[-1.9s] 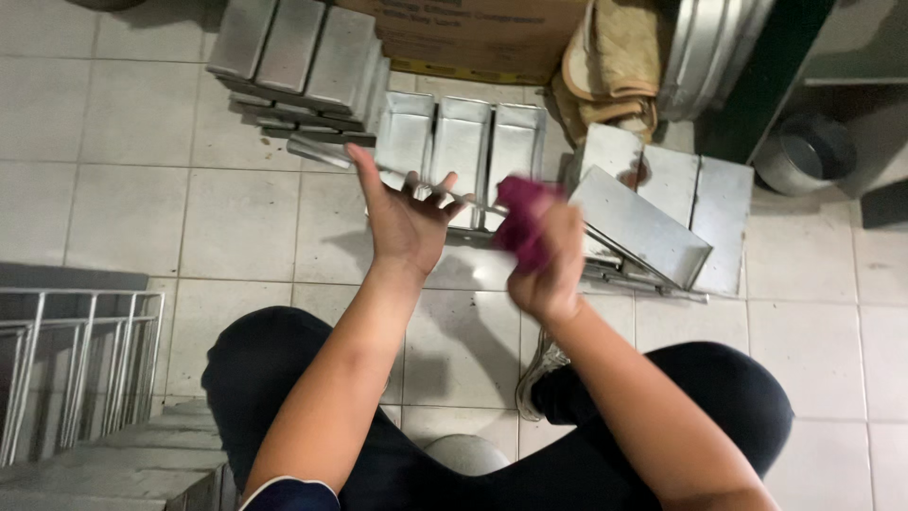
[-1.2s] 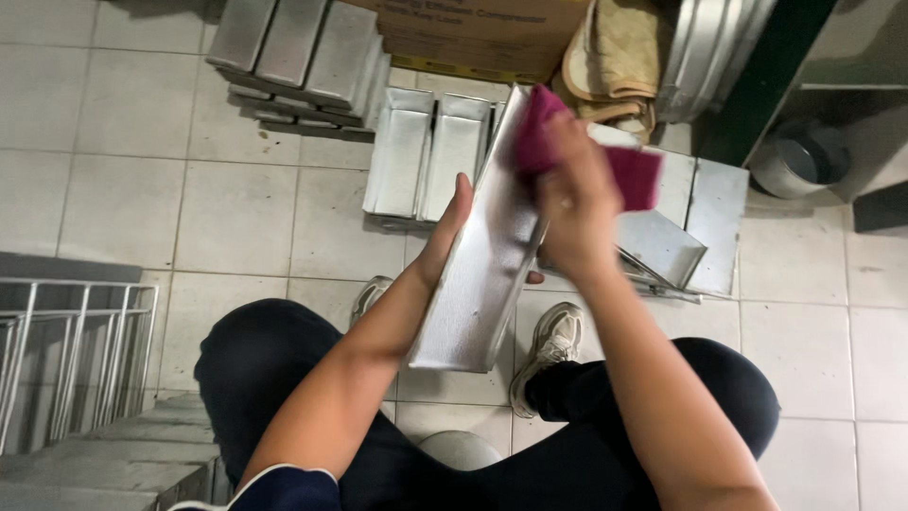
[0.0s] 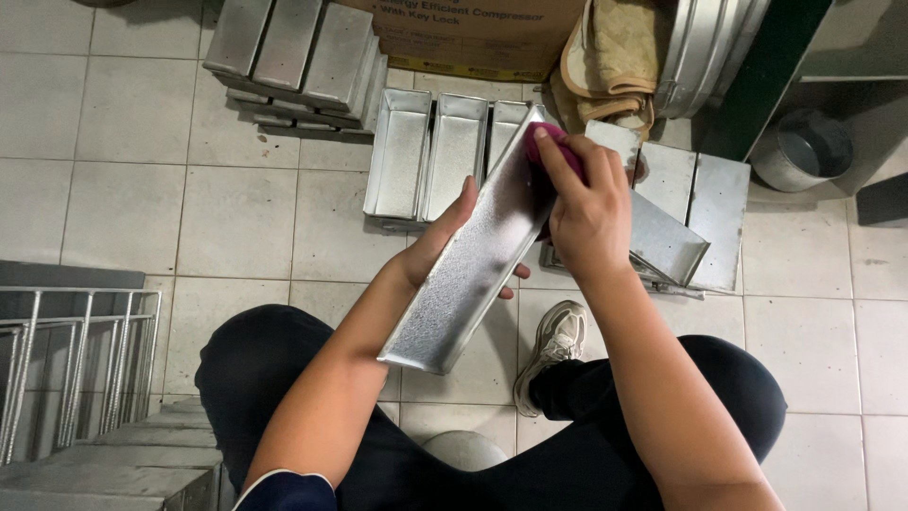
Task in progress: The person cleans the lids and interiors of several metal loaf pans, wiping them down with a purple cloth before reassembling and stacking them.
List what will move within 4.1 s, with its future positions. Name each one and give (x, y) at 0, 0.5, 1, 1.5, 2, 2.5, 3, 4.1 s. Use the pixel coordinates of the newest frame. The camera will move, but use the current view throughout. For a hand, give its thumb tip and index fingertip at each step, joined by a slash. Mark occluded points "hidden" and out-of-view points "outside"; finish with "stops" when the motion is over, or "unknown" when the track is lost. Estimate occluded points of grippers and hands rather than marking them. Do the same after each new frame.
purple cloth: (550, 150) (532, 170) (500, 195) (443, 268) (467, 259) (601, 164) (527, 161) (512, 175)
flat metal pan lid: (471, 248) (464, 249) (461, 236) (462, 207) (454, 229) (446, 211) (489, 197) (465, 182)
left hand: (473, 188)/(537, 231) (471, 183)/(534, 227) (454, 167)/(517, 190) (447, 166)/(455, 135) (456, 160)/(473, 144) (419, 147)/(520, 184) (482, 188)/(503, 175) (454, 154)/(431, 130)
right hand: (569, 174)/(539, 144) (532, 198)/(498, 176) (484, 235)/(454, 220) (428, 333)/(393, 336) (505, 306)/(456, 315) (657, 156)/(634, 132) (541, 180)/(536, 139) (520, 204)/(514, 166)

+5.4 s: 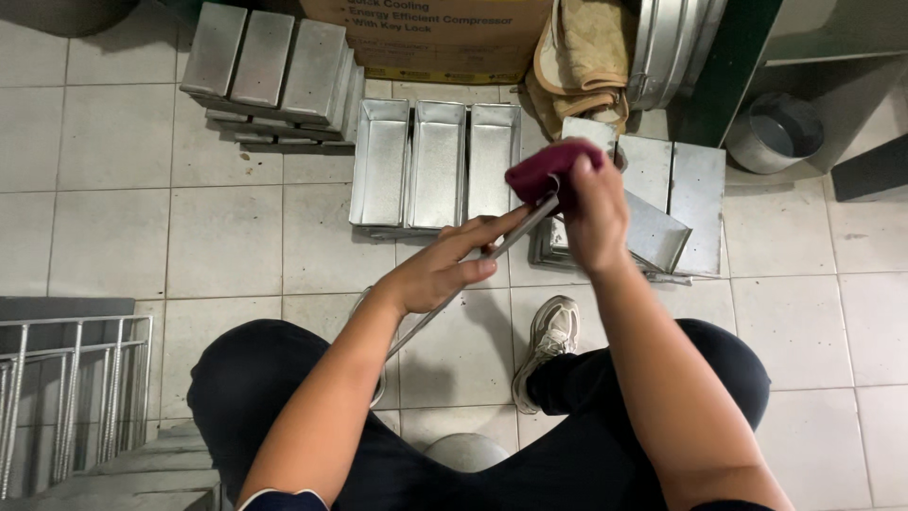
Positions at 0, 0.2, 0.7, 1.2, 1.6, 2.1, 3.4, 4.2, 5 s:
purple cloth: (550, 166) (540, 151) (463, 200) (482, 167) (435, 216) (427, 267) (527, 163) (562, 142) (552, 149)
flat metal pan lid: (468, 278) (464, 275) (458, 242) (471, 246) (403, 191) (302, 152) (368, 158) (363, 155) (510, 290)
left hand: (498, 277)/(525, 219) (498, 249)/(530, 214) (438, 190)/(501, 196) (458, 196)/(501, 195) (365, 163)/(430, 139) (310, 197)/(326, 96) (295, 154)/(313, 152) (293, 145)/(320, 148) (515, 299)/(519, 291)
right hand: (581, 169)/(543, 159) (570, 169)/(544, 148) (474, 226)/(470, 182) (482, 210)/(476, 178) (441, 247)/(429, 206) (423, 320)/(409, 275) (550, 164)/(538, 150) (603, 144)/(591, 135) (625, 136)/(576, 114)

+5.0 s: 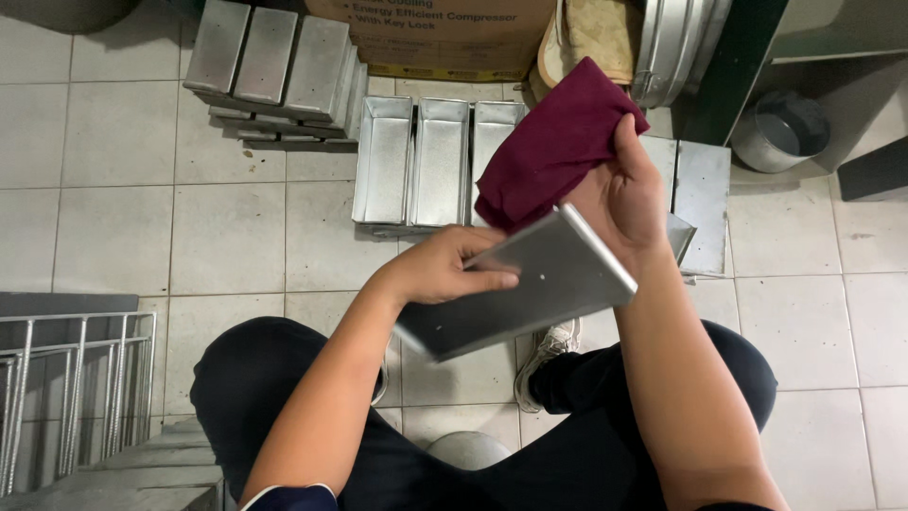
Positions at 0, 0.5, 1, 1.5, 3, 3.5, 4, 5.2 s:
purple cloth: (556, 145) (540, 150) (582, 125) (468, 211) (437, 236) (549, 180) (792, 167) (764, 120)
flat metal pan lid: (514, 287) (526, 293) (499, 227) (443, 193) (432, 198) (440, 189) (603, 196) (628, 213)
left hand: (519, 295)/(523, 288) (523, 306)/(521, 296) (500, 214)/(482, 179) (433, 182)/(437, 161) (392, 168)/(437, 150) (419, 165)/(408, 142) (648, 184)/(654, 171) (666, 265)/(703, 211)
right hand: (631, 132)/(581, 110) (613, 136)/(572, 117) (615, 128)/(594, 128) (467, 240)/(457, 201) (440, 286)/(425, 236) (588, 169)/(559, 171) (823, 193)/(833, 195) (779, 128)/(734, 142)

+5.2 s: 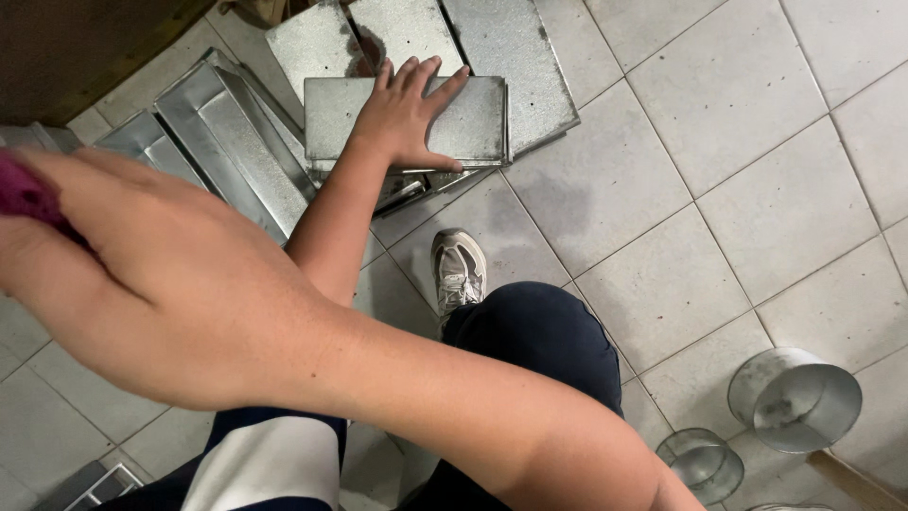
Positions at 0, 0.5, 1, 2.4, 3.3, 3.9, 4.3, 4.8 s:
purple cloth: (26, 192) (15, 179) outside (94, 244) (307, 265) (350, 310) (382, 330) (365, 315)
flat metal pan lid: (406, 124) (406, 129) (405, 131) (378, 156) stops
three-compartment metal loaf pan: (220, 163) (220, 163) (220, 163) (220, 163) (233, 190) (265, 237) (277, 262) (259, 265)
stack of lidded metal loaf pans: hidden hidden hidden (256, 273) (222, 249) (252, 281) (247, 304) (219, 341)
left hand: (469, 177)/(474, 72) (461, 184)/(462, 83) (465, 187)/(459, 84) (266, 300)/(256, 301) (148, 329)/(162, 313) (186, 372)/(202, 355) (164, 402)/(175, 393) (349, 345)/(348, 334)
right hand: (6, 235)/(44, 262) outside/(27, 256) outside/(21, 255) (29, 165)/(135, 182) (286, 215)/(288, 223) (334, 267)/(338, 278) (355, 292)/(376, 292) (338, 323)/(350, 256)

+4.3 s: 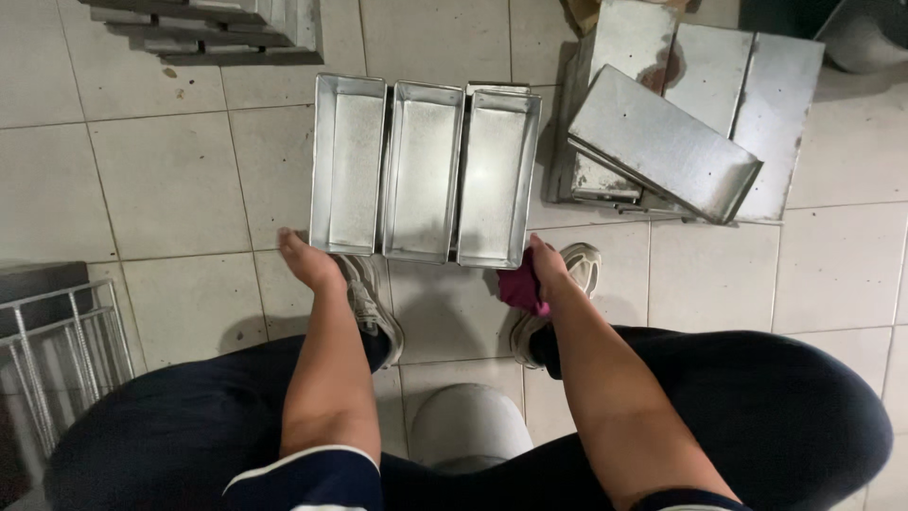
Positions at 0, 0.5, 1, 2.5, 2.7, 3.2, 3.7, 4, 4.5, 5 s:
purple cloth: (521, 287) (587, 263) (868, 136) (580, 93) (437, 168) (475, 162) (456, 131) (583, 44) (617, 80) (617, 81)
three-compartment metal loaf pan: (423, 173) (422, 159) (388, 131) (459, 138) (466, 133) (463, 136) (465, 138) (465, 141) (465, 129) (460, 128)
stack of lidded metal loaf pans: (426, 192) (431, 216) (449, 296) stops
left hand: (287, 233)/(287, 231) (504, 282)/(503, 272) (492, 249)/(490, 240) (337, 126)/(373, 181) (342, 129)/(383, 182) (340, 125)/(380, 175) (351, 127)/(398, 174) (350, 127)/(386, 175) (335, 118)/(376, 168) (328, 121)/(370, 171)
right hand: (528, 240)/(527, 251) (577, 255)/(600, 206) outside (546, 158)/(548, 133) (449, 252)/(410, 193) (466, 239)/(438, 178) (455, 207)/(433, 150) (565, 98)/(564, 72) (593, 137)/(604, 101) (509, 197)/(501, 147)

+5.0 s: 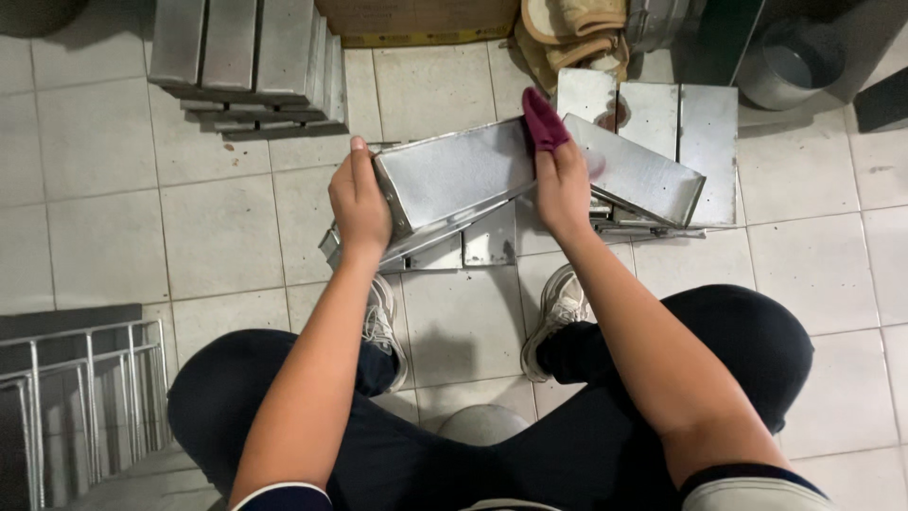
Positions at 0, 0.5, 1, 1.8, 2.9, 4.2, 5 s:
purple cloth: (543, 121) (536, 132) (546, 127) (560, 98) (531, 114) (453, 204) (495, 185)
three-compartment metal loaf pan: (454, 182) (446, 186) (442, 187) (444, 187) (442, 218) (448, 214) (444, 209)
left hand: (356, 158)/(384, 192) (360, 153)/(391, 189) (347, 154)/(372, 191) (316, 160)/(337, 183) (360, 167)/(377, 223) (370, 162)/(387, 217) (360, 163)/(374, 221)
right hand: (483, 205)/(473, 170) (516, 173)/(515, 143) (522, 167)/(523, 143) (579, 122)/(566, 99) (527, 156)/(519, 130) (449, 256)/(425, 218) (488, 222)/(476, 188)

